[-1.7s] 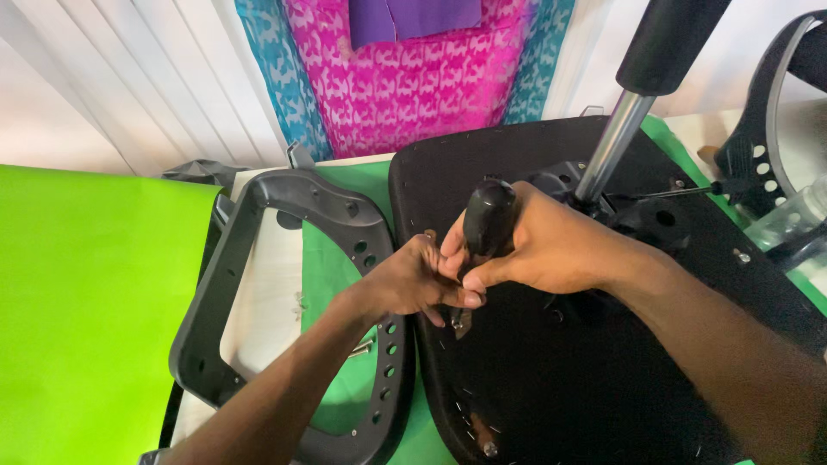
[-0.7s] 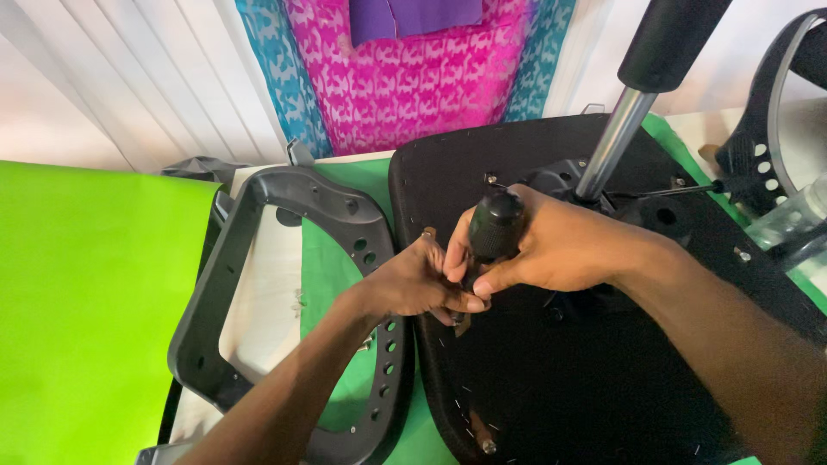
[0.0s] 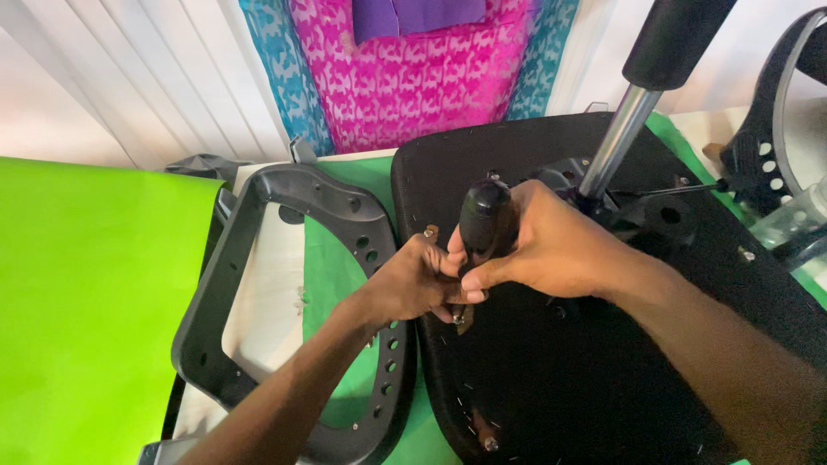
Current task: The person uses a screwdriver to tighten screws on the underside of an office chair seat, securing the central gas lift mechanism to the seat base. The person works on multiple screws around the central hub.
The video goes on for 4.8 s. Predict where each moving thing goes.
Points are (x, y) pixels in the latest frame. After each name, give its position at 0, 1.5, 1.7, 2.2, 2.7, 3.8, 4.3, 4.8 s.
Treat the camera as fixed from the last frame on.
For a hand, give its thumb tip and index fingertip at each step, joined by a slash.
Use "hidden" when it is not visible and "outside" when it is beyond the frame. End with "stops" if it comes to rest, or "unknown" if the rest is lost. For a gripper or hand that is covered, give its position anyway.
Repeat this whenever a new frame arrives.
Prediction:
black-handled screwdriver: (481, 232) (491, 220) (480, 227) (517, 183) (520, 200) (501, 224) (486, 232) (491, 220)
left hand: (483, 294)/(476, 295) (478, 291)/(475, 305) (484, 293)/(484, 303) (451, 259)/(447, 230) (455, 319)/(455, 303) (465, 305)/(473, 307) (480, 303)/(484, 300) (482, 289)/(479, 300)
right hand: (468, 292)/(460, 259) (459, 266)/(465, 240) (460, 277)/(457, 241) (487, 221)/(491, 185) (486, 233)/(495, 200) (467, 264)/(504, 245) (466, 286)/(459, 268) (454, 260)/(470, 246)

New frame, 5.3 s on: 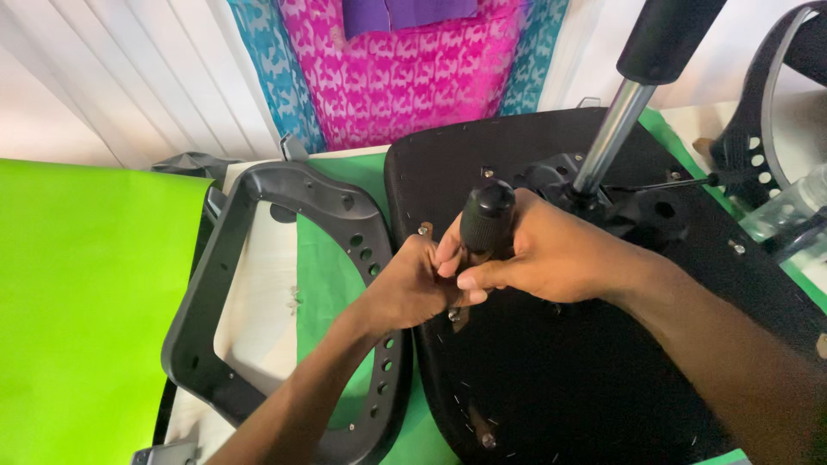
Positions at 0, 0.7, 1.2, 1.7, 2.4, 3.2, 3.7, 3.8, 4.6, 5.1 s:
black-handled screwdriver: (483, 232) (477, 230) (485, 214) (473, 240) (497, 234) (489, 228) (478, 247) (479, 241) (483, 240) (478, 228)
left hand: (483, 294)/(477, 287) (475, 295)/(476, 288) (477, 282)/(483, 285) (468, 305)/(462, 293) (488, 285)/(479, 281) (476, 283)/(466, 308) (471, 304)/(453, 304) (477, 296)/(456, 300) (475, 298)/(468, 298) (480, 284)/(488, 282)
right hand: (465, 289)/(451, 266) (460, 280)/(447, 260) (456, 259)/(464, 232) (461, 291)/(438, 264) (452, 268)/(468, 245) (449, 263)/(464, 240) (461, 305)/(446, 289) (461, 294)/(446, 276) (474, 289)/(447, 264) (455, 268)/(458, 232)

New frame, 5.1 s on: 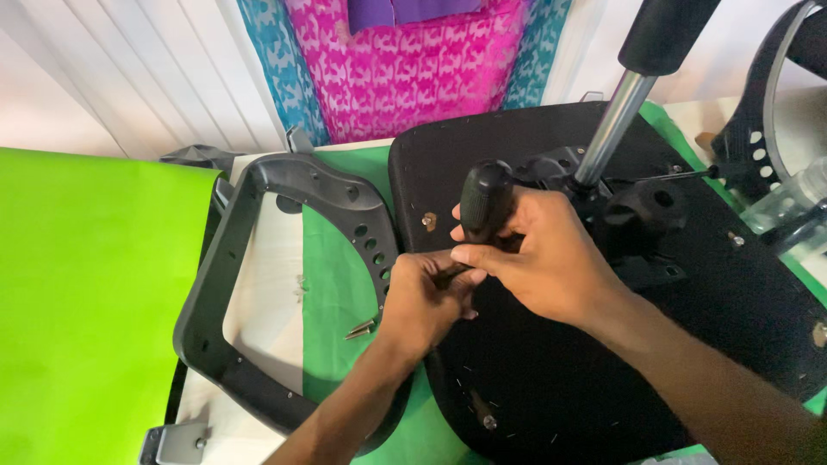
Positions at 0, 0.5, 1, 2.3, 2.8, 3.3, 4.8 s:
left hand: (483, 273)/(490, 272) (479, 287)/(475, 289) (488, 270)/(494, 253) (479, 287)/(478, 283) (467, 272)/(471, 290) (480, 285)/(473, 285) (489, 268)/(483, 280)
right hand: (458, 255)/(461, 221) (476, 276)/(448, 255) (454, 250)/(459, 224) (451, 277)/(462, 264) (445, 250)/(456, 228) (471, 278)/(449, 249) (451, 246)/(457, 219)

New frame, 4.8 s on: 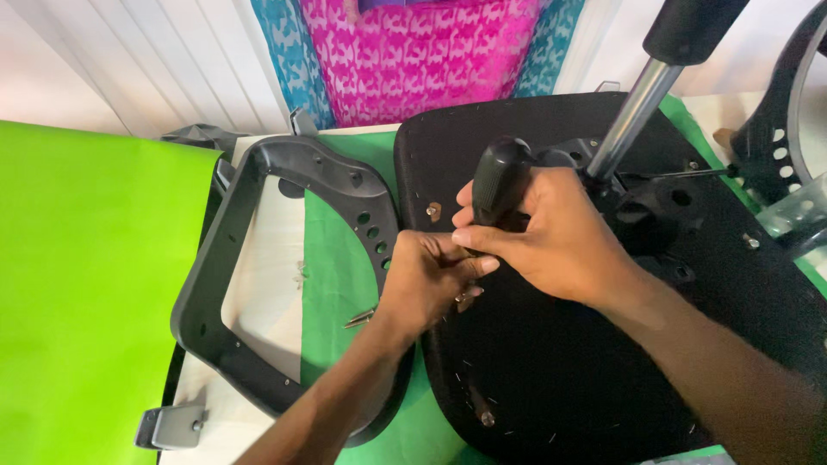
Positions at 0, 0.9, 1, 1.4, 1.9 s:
left hand: (495, 261)/(489, 273) (494, 262)/(500, 257) (488, 268)/(488, 269) (487, 268)/(491, 261) (483, 263)/(489, 258)
right hand: (457, 236)/(464, 209) (465, 237)/(470, 214) (463, 248)/(460, 227) (462, 252)/(457, 223) (470, 248)/(462, 225)

